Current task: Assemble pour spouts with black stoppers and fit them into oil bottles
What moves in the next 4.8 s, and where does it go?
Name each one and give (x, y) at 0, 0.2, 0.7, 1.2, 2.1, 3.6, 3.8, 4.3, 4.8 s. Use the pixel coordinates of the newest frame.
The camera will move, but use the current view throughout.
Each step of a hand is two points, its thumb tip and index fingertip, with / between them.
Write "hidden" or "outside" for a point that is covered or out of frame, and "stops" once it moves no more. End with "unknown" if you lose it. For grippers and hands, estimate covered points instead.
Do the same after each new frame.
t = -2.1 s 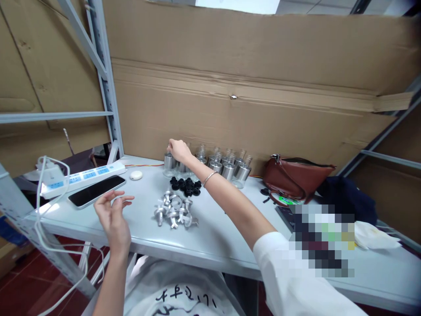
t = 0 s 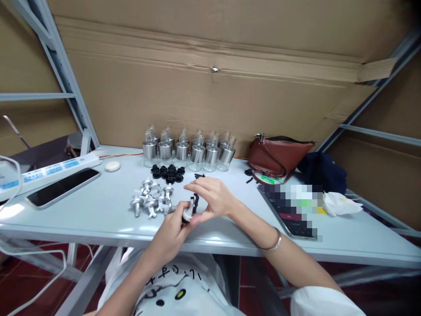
black spout flip lid: (195, 202) (192, 202) (187, 200) (190, 201) (193, 203) (191, 208) (197, 201) (208, 189) (215, 180)
left hand: (196, 217)/(192, 210) (194, 216)/(191, 211) (199, 220)/(189, 215) (197, 221)/(195, 218) (197, 220)/(199, 219) (197, 223)/(194, 224) (198, 222)/(194, 223) (202, 225)/(193, 225) (198, 221)/(190, 218)
right hand: (188, 226)/(187, 192) (187, 222)/(187, 193) (185, 215)/(182, 194) (186, 208)/(191, 203) (185, 210)/(194, 202) (185, 214)/(195, 208) (186, 212)/(196, 209) (201, 173)/(203, 182) (218, 176)/(217, 183)

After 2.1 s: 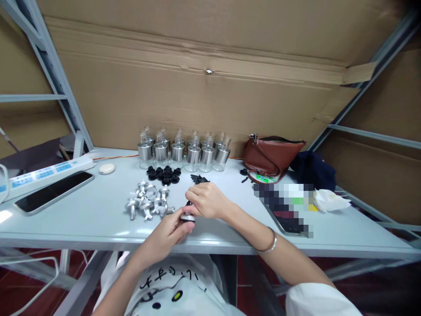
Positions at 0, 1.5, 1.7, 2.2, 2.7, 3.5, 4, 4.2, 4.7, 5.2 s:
silver pour spout: (188, 217) (181, 220) (182, 220) (187, 218) (186, 217) (185, 211) stops
black ribbed stopper: (187, 221) (178, 225) (178, 225) (181, 229) (181, 226) hidden hidden hidden hidden hidden
black spout flip lid: (189, 204) (187, 209) (193, 202) (204, 189) (211, 180) hidden hidden hidden hidden hidden
small black spout tip: hidden hidden hidden (191, 205) (190, 203) (193, 203) (190, 202) (188, 201) (202, 169) (208, 163)
left hand: (192, 220)/(195, 219) (193, 224)/(190, 224) (193, 222)/(190, 224) (198, 225)/(189, 226) (194, 222)/(186, 219) (188, 213)/(188, 218) (186, 211)/(188, 213) stops
right hand: (181, 211)/(190, 202) (180, 214)/(190, 208) (181, 213)/(191, 209) (196, 174)/(198, 182) (213, 176)/(213, 183) (212, 180)/(207, 178) (189, 200)/(192, 202) (187, 199)/(193, 206) (202, 172)/(205, 171) (208, 170)/(209, 166)

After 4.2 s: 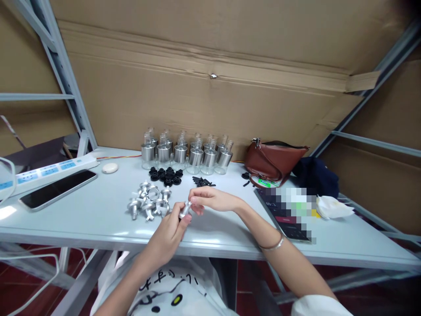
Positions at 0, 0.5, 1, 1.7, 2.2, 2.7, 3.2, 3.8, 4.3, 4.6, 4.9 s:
silver pour spout: (185, 210) (185, 210) (185, 210) (187, 213) (187, 214) (187, 212) (186, 211) (187, 211) (171, 169) (190, 154) (182, 178)
black ribbed stopper: hidden hidden hidden (181, 222) (181, 222) (180, 220) (179, 218) (180, 212) (166, 166) (154, 172) (146, 175)
small black spout tip: (190, 203) (205, 172) (211, 165) (213, 191) (209, 193) hidden hidden hidden hidden hidden hidden
left hand: (188, 213)/(189, 215) (188, 213)/(188, 212) (188, 214)/(188, 213) (191, 215)/(190, 215) (191, 216)/(190, 217) (189, 215)/(190, 217) (191, 215)/(186, 207) (178, 211)/(180, 211) (158, 158)/(157, 173) (144, 154)/(140, 162) (148, 179)/(148, 177)
right hand: (190, 200)/(195, 208) (205, 175)/(208, 173) (211, 172)/(212, 168) (219, 195)/(215, 194) (218, 195)/(211, 195) (211, 191)/(211, 191) (189, 208)/(197, 213) (187, 212)/(199, 220) (172, 173)/(178, 181) (196, 157)/(188, 152) (186, 182)/(184, 181)

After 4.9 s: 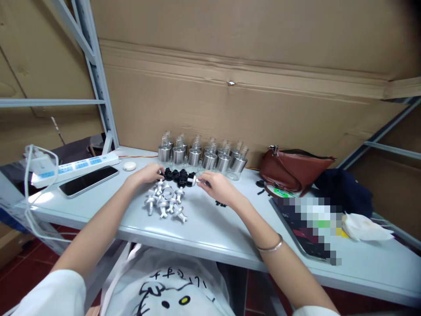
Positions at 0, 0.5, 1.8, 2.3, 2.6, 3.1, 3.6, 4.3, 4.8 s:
silver pour spout: (196, 180) hidden hidden (195, 200) (195, 200) (195, 200) (195, 200) (195, 200) (204, 181)
left hand: (163, 178)/(163, 176) (166, 189)/(165, 173) (171, 202)/(172, 188) (155, 190)/(138, 162) (169, 182)/(155, 150) (195, 163)/(191, 136) (190, 168)/(192, 153) (185, 165)/(173, 175) (191, 167)/(174, 176)

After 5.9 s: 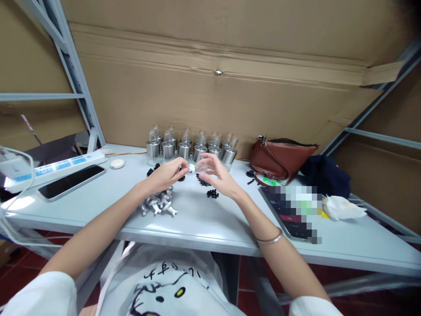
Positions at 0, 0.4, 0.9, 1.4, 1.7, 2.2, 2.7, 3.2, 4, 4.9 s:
silver pour spout: (191, 168) (183, 177) (182, 177) (185, 177) (189, 174) (191, 177) (194, 176) (194, 174) (194, 175) (195, 172)
small black spout tip: hidden hidden (215, 187) (213, 182) (202, 174) (198, 175) (199, 177) hidden hidden hidden
left hand: (188, 169)/(186, 172) (186, 169)/(183, 173) (185, 170)/(182, 174) (189, 182)/(185, 176) (190, 181)/(186, 175) (193, 185)/(188, 179) (193, 183)/(190, 178) (169, 160)/(171, 159) (171, 170)/(176, 168) (172, 169)/(173, 168)
right hand: (198, 178)/(199, 163) (223, 188)/(218, 189) (218, 190)/(214, 190) (214, 185)/(213, 185) (201, 177)/(203, 174) (196, 182)/(202, 176) (196, 186)/(194, 172) (197, 186)/(203, 176) stops

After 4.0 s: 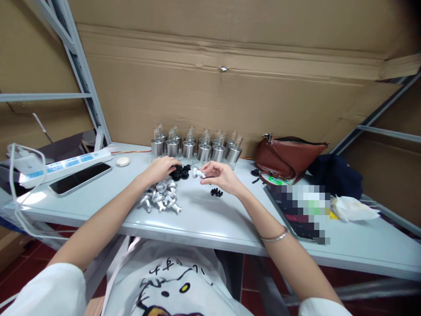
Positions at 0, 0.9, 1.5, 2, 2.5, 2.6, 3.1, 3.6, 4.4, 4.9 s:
black ribbed stopper: (176, 167) (174, 165) (187, 165) (192, 167) (191, 171) (190, 172) (190, 171) (188, 168) (195, 170) (195, 172)
left hand: (175, 168)/(180, 166) (176, 167)/(177, 166) (187, 162)/(183, 162) (188, 165)/(189, 163) (188, 170)/(187, 169) (189, 170)/(188, 170) (189, 169)/(188, 169) (188, 166)/(186, 166) (195, 176)/(195, 168) (195, 177)/(196, 168)
right hand: (201, 185)/(208, 176) (201, 182)/(210, 173) (203, 180)/(212, 173) (203, 182)/(213, 173) (205, 186)/(210, 175) (204, 186)/(210, 176) (202, 187)/(210, 176) (198, 182)/(205, 173) (194, 175)/(199, 169) (195, 179)/(197, 170)

